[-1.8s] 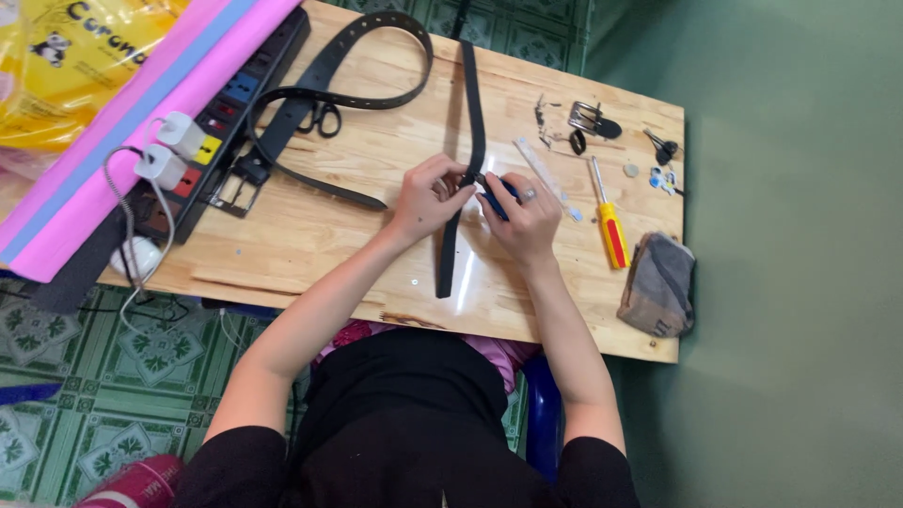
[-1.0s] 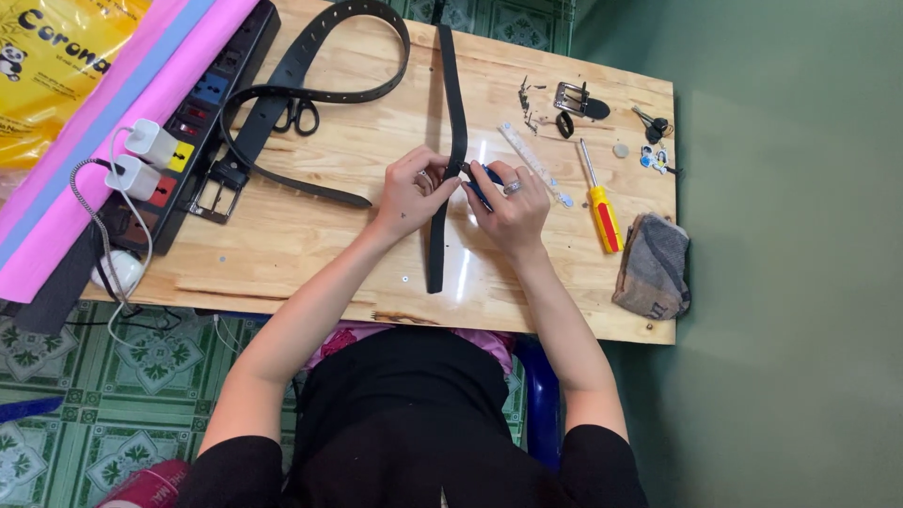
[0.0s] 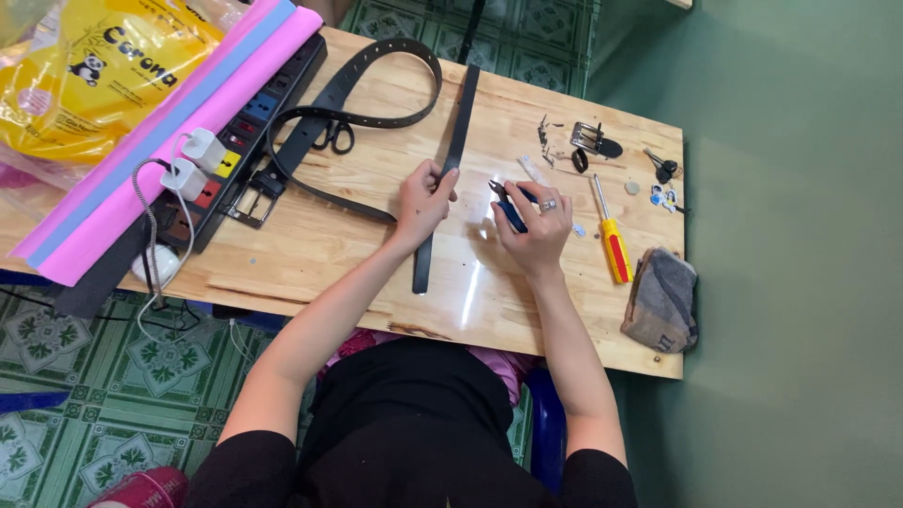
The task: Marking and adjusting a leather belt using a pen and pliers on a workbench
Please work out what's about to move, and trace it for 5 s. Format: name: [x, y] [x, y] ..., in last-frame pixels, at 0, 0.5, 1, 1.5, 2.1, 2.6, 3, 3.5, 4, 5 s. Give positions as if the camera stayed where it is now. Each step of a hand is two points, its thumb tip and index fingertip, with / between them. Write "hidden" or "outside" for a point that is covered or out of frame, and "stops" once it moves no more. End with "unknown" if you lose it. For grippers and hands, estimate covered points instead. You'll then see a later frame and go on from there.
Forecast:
black leather strap without buckle: [447, 175] [446, 174] [451, 178] [454, 173] [454, 176] [452, 174] [447, 171] [456, 175] [460, 179] [469, 188]
left hand: [452, 170]/[449, 182] [443, 169]/[450, 183] [428, 160]/[453, 183] [453, 188]/[459, 189] [448, 191]/[461, 189] [444, 184]/[459, 184] [444, 173]/[456, 172] [452, 177]/[463, 177] [457, 186]/[464, 179] [468, 196]/[465, 186]

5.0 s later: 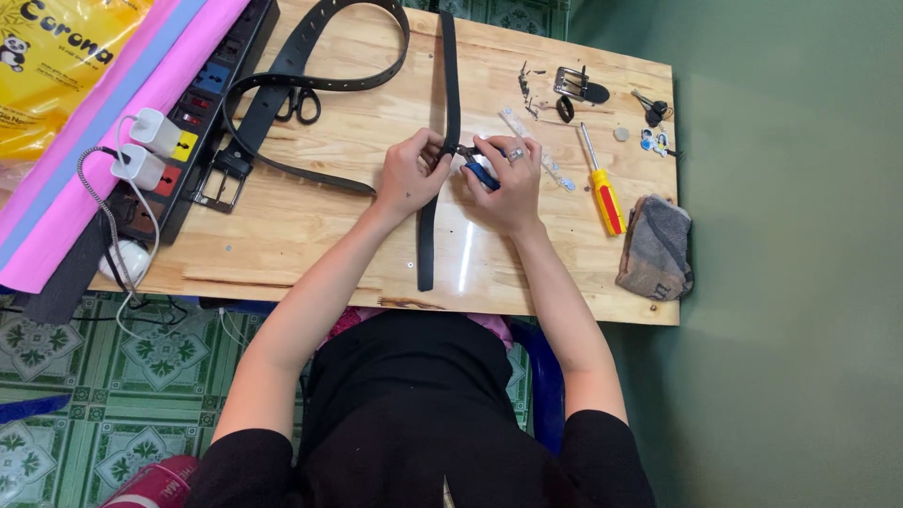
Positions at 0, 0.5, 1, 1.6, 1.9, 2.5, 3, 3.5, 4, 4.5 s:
left hand: [449, 158]/[444, 147] [448, 158]/[443, 148] [450, 160]/[447, 149] [454, 150]/[457, 138] [457, 148]/[459, 139] [441, 149]/[440, 127] [460, 167]/[461, 142] [464, 162]/[463, 143] [459, 155]/[457, 139] [441, 138]/[448, 126]
right hand: [460, 165]/[472, 139] [461, 164]/[472, 143] [458, 164]/[471, 139] [462, 164]/[477, 138] [463, 163]/[476, 140] [467, 175]/[489, 136] [467, 175]/[480, 144] [474, 164]/[487, 139] stops

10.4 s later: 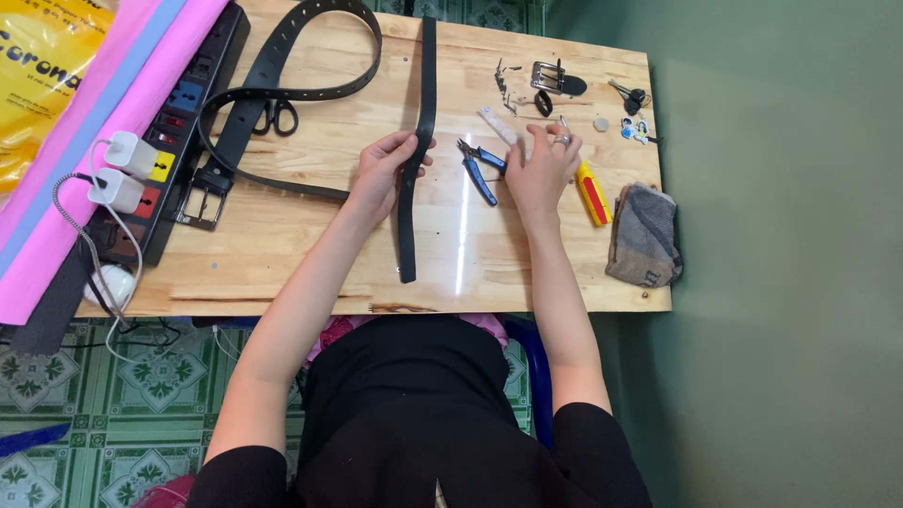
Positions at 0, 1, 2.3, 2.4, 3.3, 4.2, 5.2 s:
black leather strap without buckle: [420, 147] [415, 145] [420, 145] [419, 146] [423, 148] [435, 149] [449, 156]
left hand: [416, 137]/[424, 132] [412, 137]/[420, 138] [417, 136]/[423, 132] [419, 139]/[423, 135] [422, 143]/[427, 138] [431, 150]/[436, 144] [438, 164]/[443, 156]
right hand: [514, 149]/[528, 133] [590, 92]/[589, 40] [453, 158]/[453, 154] [446, 161]/[448, 158] [459, 170]/[465, 186] [454, 164]/[453, 153] [455, 163]/[452, 156]

